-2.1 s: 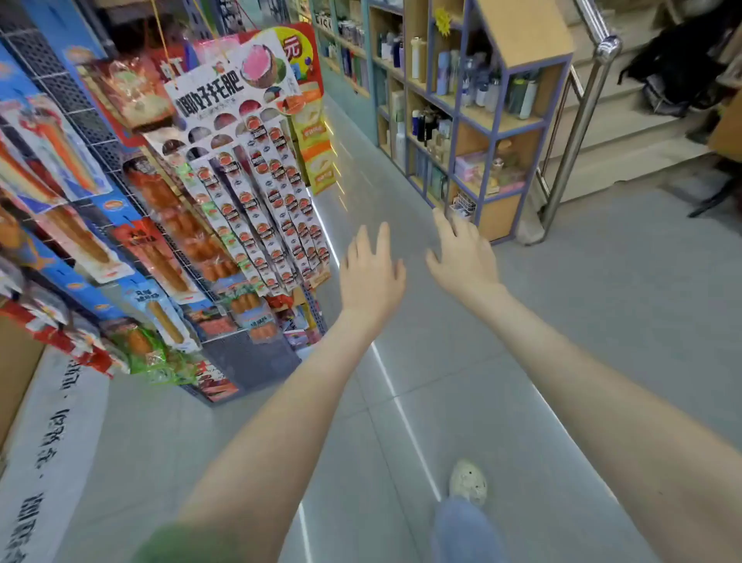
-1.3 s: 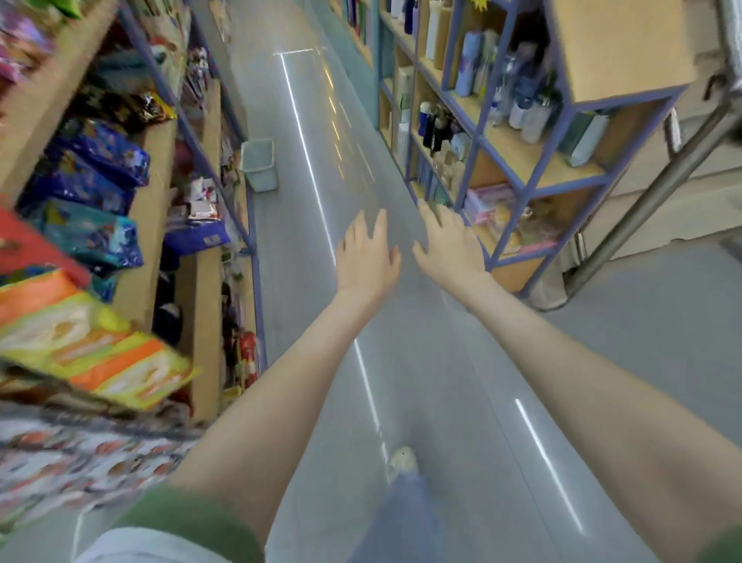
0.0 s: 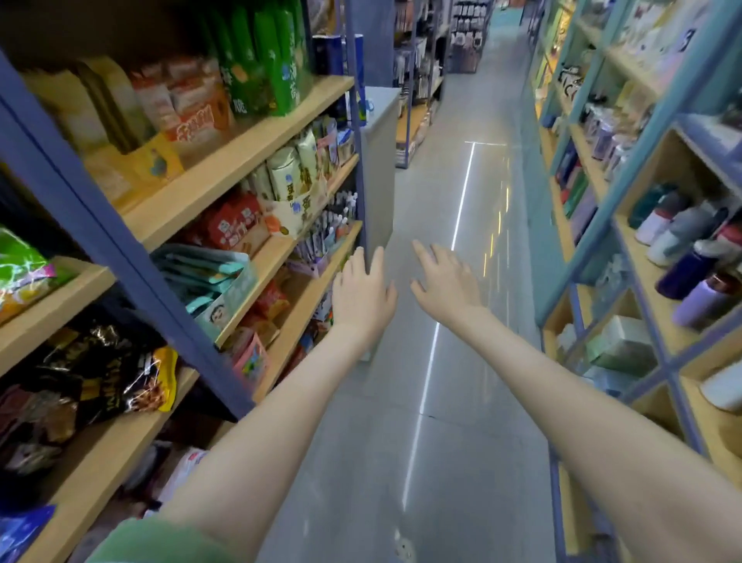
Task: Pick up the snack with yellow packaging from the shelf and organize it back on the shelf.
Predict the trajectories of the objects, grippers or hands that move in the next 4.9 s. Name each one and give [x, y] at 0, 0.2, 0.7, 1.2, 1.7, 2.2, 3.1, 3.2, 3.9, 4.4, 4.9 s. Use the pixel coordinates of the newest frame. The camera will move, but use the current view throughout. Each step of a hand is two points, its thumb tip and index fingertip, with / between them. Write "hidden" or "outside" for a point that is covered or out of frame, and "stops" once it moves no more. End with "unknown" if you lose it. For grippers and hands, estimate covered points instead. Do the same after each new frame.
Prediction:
yellow cardboard snack display box: [122, 168] [122, 168] [122, 168] [122, 168] [140, 175] [175, 176] [206, 162] [212, 155] [206, 159] stops
long yellow snack packet: hidden hidden [135, 93] [135, 93] [135, 93] [135, 93] [135, 93] [183, 101] [157, 102] [166, 84] [201, 36]
left hand: [388, 281]/[374, 247] [387, 212]/[374, 183] [337, 135]/[313, 115] [196, 157]/[157, 132] [167, 178]/[132, 155] [194, 154]/[170, 155] [206, 134]/[191, 107] [194, 129]/[172, 99] [141, 111]/[122, 95] [153, 88]/[137, 57] [197, 32]/outside
right hand: [415, 277]/[419, 238] [414, 209]/[415, 177] [353, 138]/[341, 111] [215, 138]/[186, 103] [183, 160]/[161, 143] [203, 155]/[197, 140] [216, 134]/[201, 99] [203, 129]/[181, 93] [157, 110]/[147, 97] [167, 87]/[154, 86] [196, 18]/[173, 9]

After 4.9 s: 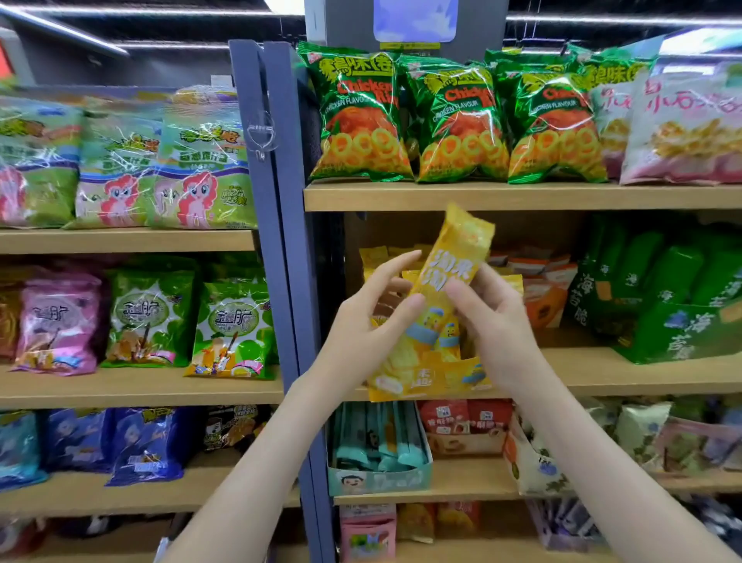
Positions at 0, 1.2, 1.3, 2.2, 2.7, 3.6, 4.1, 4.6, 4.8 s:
long yellow snack packet: [434, 300] outside outside [391, 557] outside [381, 549] [398, 496] [456, 313] [447, 293]
left hand: [425, 297]/[423, 249] outside/[435, 526] [454, 559]/[447, 533] [368, 515]/[387, 520] [366, 535]/[367, 529] [375, 548]/[389, 527] [392, 493]/[382, 476] [392, 356]/[401, 315] [356, 327]/[355, 280]
right hand: [443, 281]/[434, 263] [453, 489]/[444, 488] [459, 507]/[450, 502] outside outside/[397, 530] outside/[383, 522] [395, 538]/[392, 467] [433, 323]/[447, 305] [424, 305]/[446, 287]

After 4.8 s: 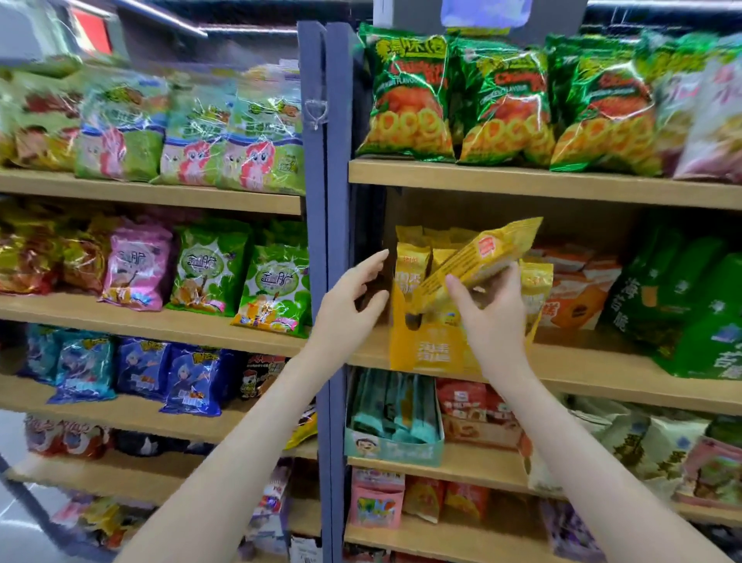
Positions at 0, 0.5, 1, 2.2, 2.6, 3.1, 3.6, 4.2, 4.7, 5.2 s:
long yellow snack packet: [470, 267] [456, 273] [423, 293] [430, 295] stops
long yellow snack packet: [410, 273] [410, 273] [409, 271] [337, 236] [343, 400] [363, 469] [348, 513] [351, 502] [361, 494] [357, 494]
left hand: [382, 292]/[386, 248] [387, 284]/[402, 251] [389, 283]/[405, 252] [332, 221]/[321, 213] [354, 383]/[358, 358] [376, 471]/[367, 439] [369, 491]/[372, 487] [367, 480]/[375, 475] [365, 463]/[375, 452] [373, 466]/[380, 457]
right hand: [447, 277]/[470, 263] [427, 280]/[458, 278] [396, 311]/[442, 260] [404, 306]/[421, 259] [362, 363]/[357, 345] [385, 425]/[390, 432] [379, 449]/[377, 453] [390, 443]/[383, 422] [388, 432]/[386, 433] [393, 435]/[386, 426]

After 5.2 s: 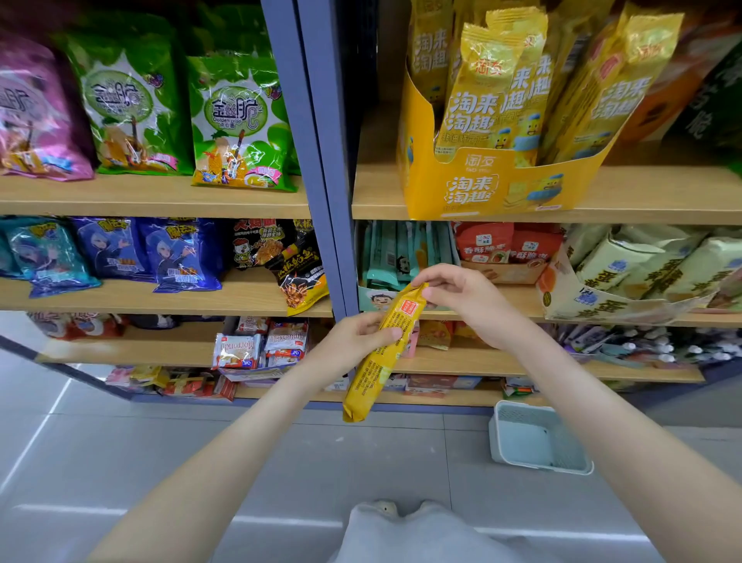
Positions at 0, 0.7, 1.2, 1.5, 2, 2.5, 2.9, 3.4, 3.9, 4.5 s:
long yellow snack packet: [385, 352] [335, 306] [340, 317] [347, 305] [354, 297] [355, 293] [359, 289] [414, 272] [398, 274] [377, 288]
left hand: [401, 327]/[408, 317] [320, 286]/[330, 282] [342, 299]/[341, 311] [349, 296]/[354, 293] [355, 293]/[354, 282] [358, 290]/[351, 280] [366, 282]/[349, 278] [417, 311]/[405, 294] [405, 366]/[392, 335] [355, 372]/[356, 343]
right hand: [420, 294]/[412, 286] [375, 351]/[364, 329] [392, 349]/[377, 311] [411, 310]/[409, 295] [435, 306]/[432, 307] [422, 318]/[423, 312] [432, 307]/[418, 303] [410, 300]/[408, 275] [391, 294]/[376, 275] [368, 329]/[359, 297]

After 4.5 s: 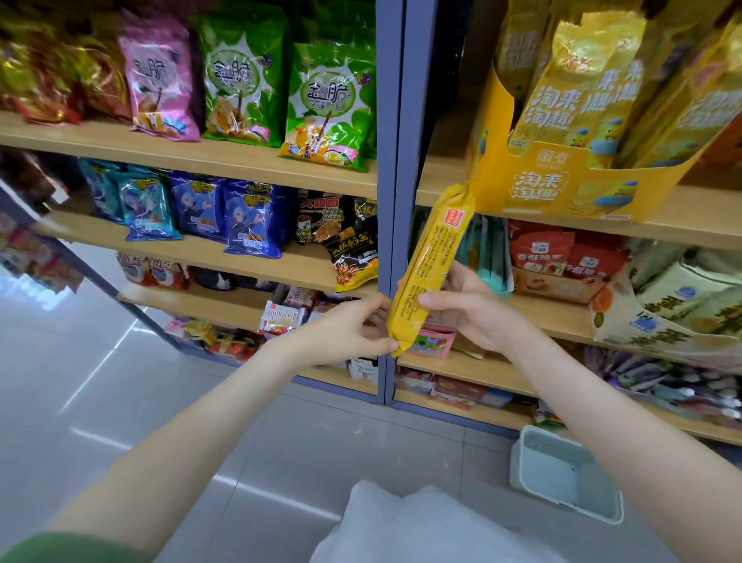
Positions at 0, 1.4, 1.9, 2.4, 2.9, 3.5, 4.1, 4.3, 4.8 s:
long yellow snack packet: [430, 267] [523, 29] [519, 92] hidden hidden hidden [531, 70] stops
long yellow snack packet: [522, 46] [522, 46] [522, 46] [522, 46] [526, 50] outside [425, 242] [420, 285] [426, 326]
left hand: [396, 342]/[401, 316] [506, 42]/[521, 5] [508, 76]/[520, 78] [507, 76]/[532, 76] [530, 55]/[507, 32] [460, 2]/outside [418, 229]/[434, 197] [412, 276]/[432, 251] [449, 317]/[445, 302]
right hand: [417, 301]/[411, 273] [556, 101]/[549, 54] [528, 90]/[560, 17] [516, 75]/[559, 29] [520, 82]/[554, 37] [517, 84]/[553, 38] [458, 206]/[455, 206] [458, 253]/[456, 260] [463, 277]/[460, 261]

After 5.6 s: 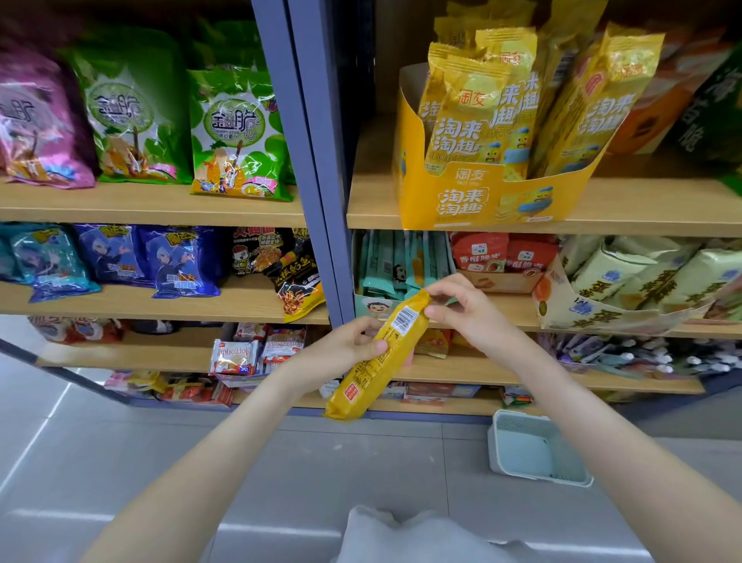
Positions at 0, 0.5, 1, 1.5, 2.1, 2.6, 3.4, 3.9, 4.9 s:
long yellow snack packet: [380, 354] [383, 358] [381, 371] [375, 373] [291, 321] [297, 338] [311, 317] [285, 197] [407, 25]
left hand: [392, 340]/[397, 330] [396, 354]/[389, 340] [389, 358]/[399, 359] [380, 359]/[387, 355] [269, 320]/[290, 316] [291, 332]/[300, 324] [326, 315]/[325, 296] [316, 211]/[288, 193] [409, 71]/[411, 58]
right hand: [422, 309]/[415, 300] [417, 307]/[411, 297] [424, 322]/[412, 310] [392, 308]/[396, 289] [339, 365]/[332, 326] [358, 340]/[353, 323] [364, 329]/[350, 304] [410, 207]/[413, 128] [453, 134]/[440, 61]

